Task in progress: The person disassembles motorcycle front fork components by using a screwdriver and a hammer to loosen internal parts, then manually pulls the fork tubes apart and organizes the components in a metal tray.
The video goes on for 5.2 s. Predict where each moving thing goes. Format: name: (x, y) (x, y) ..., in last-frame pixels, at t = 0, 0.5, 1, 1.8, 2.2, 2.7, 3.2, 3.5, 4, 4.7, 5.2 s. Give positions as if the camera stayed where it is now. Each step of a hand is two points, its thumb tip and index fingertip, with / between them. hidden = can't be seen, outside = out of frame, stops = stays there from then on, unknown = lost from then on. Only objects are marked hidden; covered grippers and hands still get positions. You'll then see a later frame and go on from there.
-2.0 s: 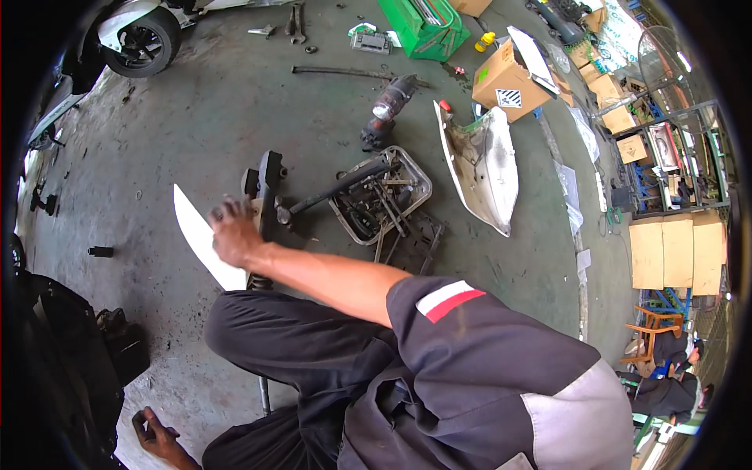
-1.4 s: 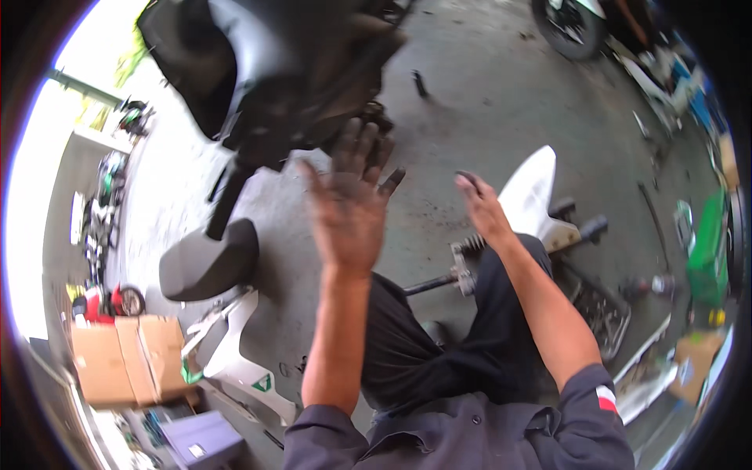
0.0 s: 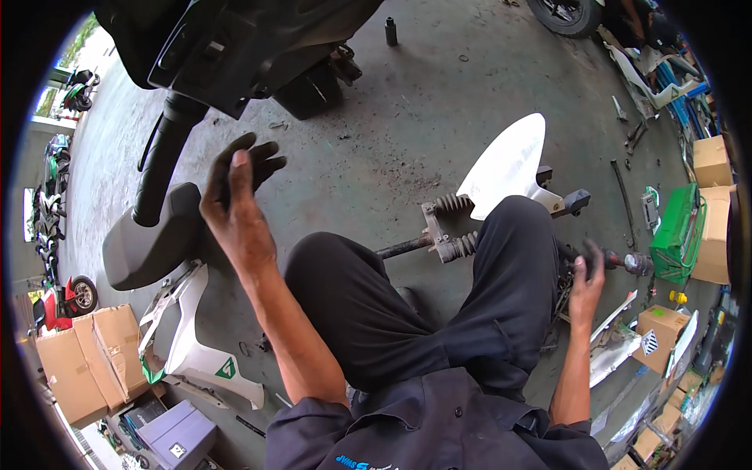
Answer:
black-handled screwdriver: hidden hidden hidden hidden (341, 285) (311, 249) (276, 204) (543, 188) (565, 296) (571, 285) (571, 285)
left hand: (241, 151)/(251, 138) (157, 304)/(157, 264) (106, 441)/(63, 351) (342, 294)/(338, 287) (362, 302)/(356, 294) (332, 311)/(325, 314) (278, 227)/(268, 222) (500, 186)/(521, 175) (498, 190)/(503, 177) (506, 180)/(509, 170) (497, 162)/(495, 153)
right hand: (581, 256)/(588, 241) (633, 221)/(626, 194) (674, 272)/(681, 207) (543, 339)/(550, 336) (547, 326)/(556, 324) (537, 331)/(547, 322) (517, 243)/(513, 235) (579, 188)/(548, 174) (568, 299)/(565, 297) (634, 247)/(648, 274) (547, 300)/(548, 293)

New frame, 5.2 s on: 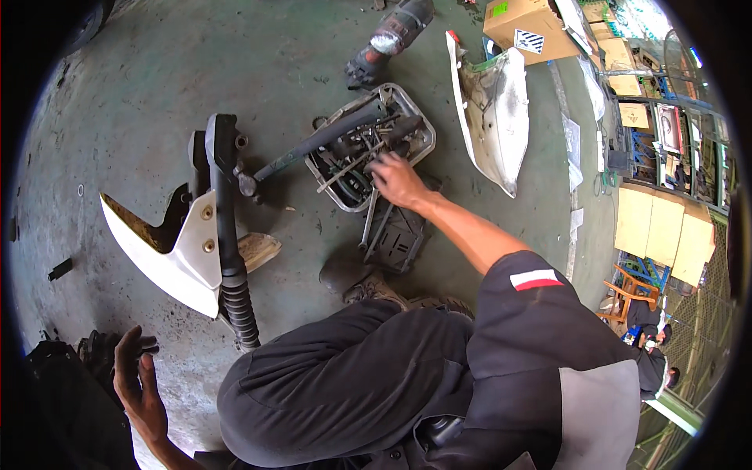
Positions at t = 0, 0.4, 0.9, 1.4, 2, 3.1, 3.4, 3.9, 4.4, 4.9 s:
cordless impact wrench: (388, 41) (388, 41) (388, 41) (388, 41) (414, 54) (427, 79) (397, 66) (388, 40) stops
dark metal socket tube: hidden hidden (387, 161) (485, 137) outside hidden hidden hidden hidden hidden
left hand: (145, 354)/(138, 331) (147, 384)/(135, 357) (154, 400)/(138, 377) (159, 389)/(140, 353) (137, 350)/(136, 341) outside/(233, 465) outside outside unknown
right hand: (376, 176)/(370, 168) (369, 164)/(361, 154) (402, 168)/(408, 160) (446, 155)/(440, 141) outside/(455, 4) (465, 36)/(457, 51) (421, 35)/(417, 41) (431, 81)/(454, 95) outside unknown

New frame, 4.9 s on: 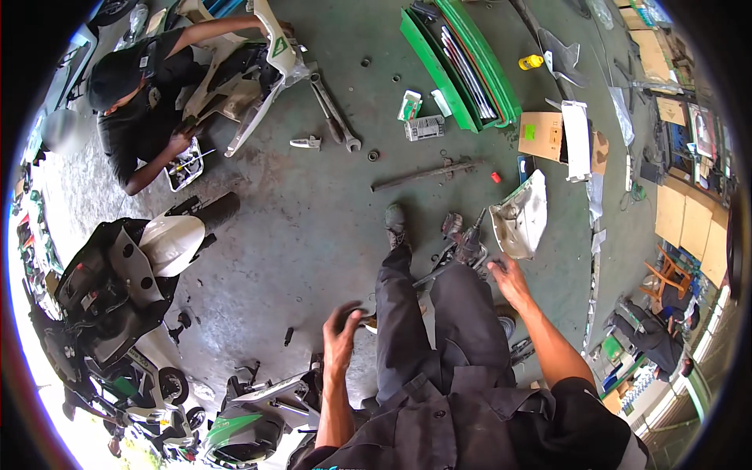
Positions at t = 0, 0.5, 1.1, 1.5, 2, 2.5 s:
left hand: (358, 311)/(361, 304) (540, 403)/(537, 394) (559, 419)/(573, 403) (541, 407)/(541, 395) (558, 432)/(567, 411) (450, 341)/(407, 332)
right hand: (489, 264)/(488, 263) (493, 271)/(494, 270) (496, 276)/(494, 276) (491, 280)/(490, 280) (490, 279)/(489, 280) (498, 376)/(518, 312)

